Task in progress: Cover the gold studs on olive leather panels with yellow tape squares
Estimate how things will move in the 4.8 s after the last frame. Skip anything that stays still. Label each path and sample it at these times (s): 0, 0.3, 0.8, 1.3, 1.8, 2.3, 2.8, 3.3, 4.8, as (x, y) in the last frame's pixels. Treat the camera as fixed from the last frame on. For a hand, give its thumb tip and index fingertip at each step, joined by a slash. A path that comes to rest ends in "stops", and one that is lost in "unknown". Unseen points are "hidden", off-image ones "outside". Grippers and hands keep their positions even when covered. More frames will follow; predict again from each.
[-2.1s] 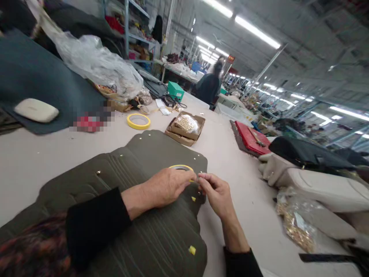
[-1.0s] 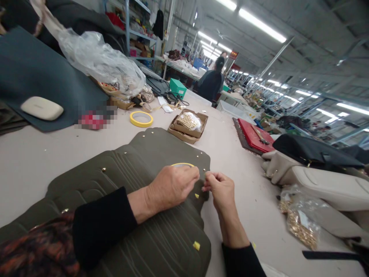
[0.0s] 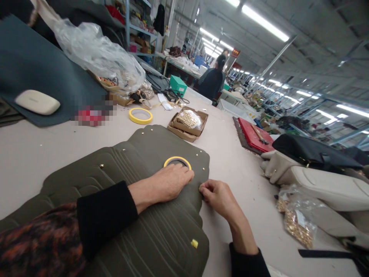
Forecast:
left hand: (186, 181)/(187, 184) (187, 181)/(188, 184) (190, 181)/(191, 185) (191, 182)/(202, 169) (191, 178)/(190, 182) (183, 180)/(183, 184) (184, 180)/(184, 183) (189, 176)/(189, 179) (180, 178)/(181, 181)
right hand: (202, 189)/(200, 194) (208, 188)/(205, 190) (201, 189)/(202, 201) (201, 183)/(195, 181) (200, 180)/(196, 181) (204, 177)/(203, 181) (207, 176)/(207, 175) (201, 182)/(200, 188) (198, 170)/(196, 174)

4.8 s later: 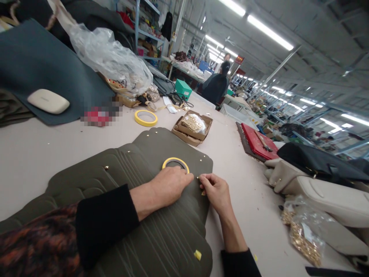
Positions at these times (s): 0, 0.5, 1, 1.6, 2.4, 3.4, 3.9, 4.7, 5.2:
yellow tape roll: (175, 166) (176, 167) (176, 166) (179, 164) (178, 166) (183, 167) (180, 165) (177, 166) (179, 163)
yellow tape square: (199, 178) hidden hidden (197, 189) hidden hidden hidden hidden hidden
yellow tape square: hidden hidden hidden hidden hidden hidden (208, 180) (203, 184) (200, 188)
left hand: (184, 183)/(185, 186) (183, 184)/(185, 187) (186, 183)/(187, 186) (187, 180)/(188, 182) (189, 180)/(189, 184) (192, 179)/(191, 182) (191, 179)/(191, 181) (187, 182)/(186, 184) (191, 178)/(190, 180)
right hand: (202, 176)/(200, 180) (201, 177)/(202, 172) (199, 178)/(196, 178) (201, 186)/(197, 191) (195, 189)/(203, 208) (200, 184)/(195, 186) (207, 180)/(207, 183) (208, 181)/(207, 180) (203, 184)/(201, 190)

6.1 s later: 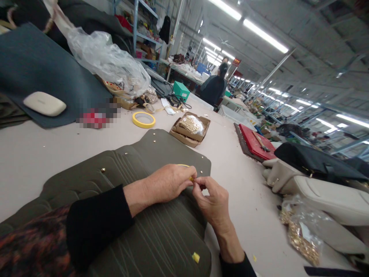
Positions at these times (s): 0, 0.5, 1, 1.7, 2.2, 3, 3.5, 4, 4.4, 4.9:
yellow tape roll: (183, 169) (179, 161) (173, 163) (170, 164) (173, 164) (187, 166) (184, 163) (182, 161) (188, 165) (188, 167)
yellow tape square: hidden hidden (201, 171) (202, 173) hidden hidden (199, 180) hidden hidden hidden
left hand: (191, 183)/(192, 183) (191, 174)/(191, 178) (187, 174)/(186, 177) (180, 180)/(182, 183) (182, 181)/(183, 183) (193, 181)/(192, 182) (195, 178)/(192, 180) (193, 176)/(193, 178) (195, 176)/(198, 177) (194, 181)/(199, 175)
right hand: (199, 185)/(193, 186) (197, 175)/(196, 179) (202, 170)/(202, 173) (207, 168)/(209, 167) (203, 172)/(201, 177) (203, 176)/(200, 176) (204, 181)/(199, 179) (201, 187)/(200, 195) (207, 180)/(202, 178) (203, 182)/(197, 183)

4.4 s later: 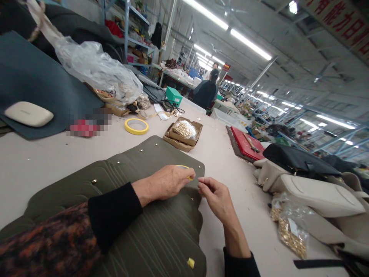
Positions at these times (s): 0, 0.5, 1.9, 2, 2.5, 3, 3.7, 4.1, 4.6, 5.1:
yellow tape roll: (182, 171) (181, 172) (174, 169) (174, 169) (175, 169) (175, 167) (176, 167) (183, 172) (182, 172) (180, 170)
yellow tape square: hidden hidden (200, 180) (200, 182) (195, 187) (189, 194) stops
left hand: (189, 181)/(192, 182) (188, 186)/(192, 179) (184, 182)/(184, 185) (184, 182)/(184, 185) (187, 182)/(186, 184) (184, 179)/(185, 182) (184, 180)/(186, 183) (189, 184)/(200, 173) (189, 183)/(192, 183) (190, 180)/(190, 182)
right hand: (200, 184)/(196, 182) (196, 186)/(191, 188) (205, 179)/(206, 175) (206, 180)/(204, 182) (202, 179)/(206, 176) (197, 187)/(194, 191) (201, 169)/(201, 169) (200, 186)/(198, 179) (198, 187)/(192, 188) (202, 181)/(203, 185)

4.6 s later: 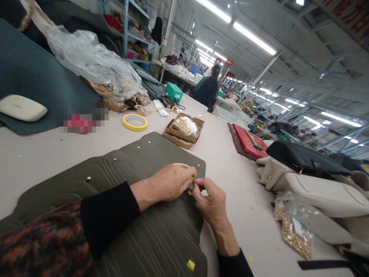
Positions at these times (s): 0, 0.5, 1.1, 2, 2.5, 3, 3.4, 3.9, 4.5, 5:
yellow tape roll: (182, 169) (179, 167) (173, 166) (175, 164) (182, 165) (181, 168) (178, 165) (174, 167) (175, 167) (177, 164)
yellow tape square: hidden (203, 182) (195, 181) hidden hidden hidden hidden hidden hidden hidden
yellow tape square: hidden hidden hidden hidden hidden hidden hidden (200, 177) (199, 177) (196, 184)
left hand: (189, 181)/(192, 181) (190, 178)/(190, 180) (183, 179)/(183, 182) (184, 179)/(186, 179) (192, 177)/(193, 179) (191, 184)/(195, 176) (191, 179)/(190, 181) (183, 181)/(184, 184) (185, 183)/(185, 184) (190, 177)/(189, 178)
right hand: (198, 186)/(193, 186) (202, 179)/(204, 183) (197, 183)/(194, 186) (196, 181)/(194, 182) (202, 179)/(198, 181) (198, 183)/(192, 183) (197, 181)/(194, 182) (201, 175)/(201, 181) (205, 175)/(203, 173) (197, 183)/(196, 189)

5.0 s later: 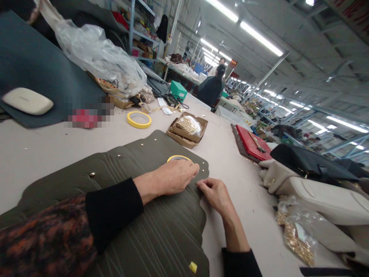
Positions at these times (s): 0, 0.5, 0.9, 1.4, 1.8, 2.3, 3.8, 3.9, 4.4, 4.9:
yellow tape roll: (180, 162) (185, 167) (184, 166) (184, 164) (184, 164) (183, 165) (181, 164) (182, 165) (189, 165) (189, 168)
yellow tape square: (199, 184) (196, 193) (196, 193) (196, 193) (196, 193) hidden hidden hidden hidden hidden
left hand: (193, 176)/(192, 177) (194, 181)/(203, 169) (194, 180)/(195, 178) (195, 176)/(195, 179) (188, 181)/(191, 182) (190, 181)/(192, 180) (192, 180)/(192, 181) (193, 180)/(193, 182) (194, 178)/(197, 178) (195, 181)/(201, 172)
right hand: (200, 183)/(198, 189) (200, 181)/(197, 176) (200, 181)/(195, 181) (208, 173)/(208, 176) (205, 174)/(206, 169) (207, 173)/(208, 172) (205, 188)/(202, 191) (203, 187)/(199, 190) (203, 184)/(202, 192) (202, 182)/(196, 181)

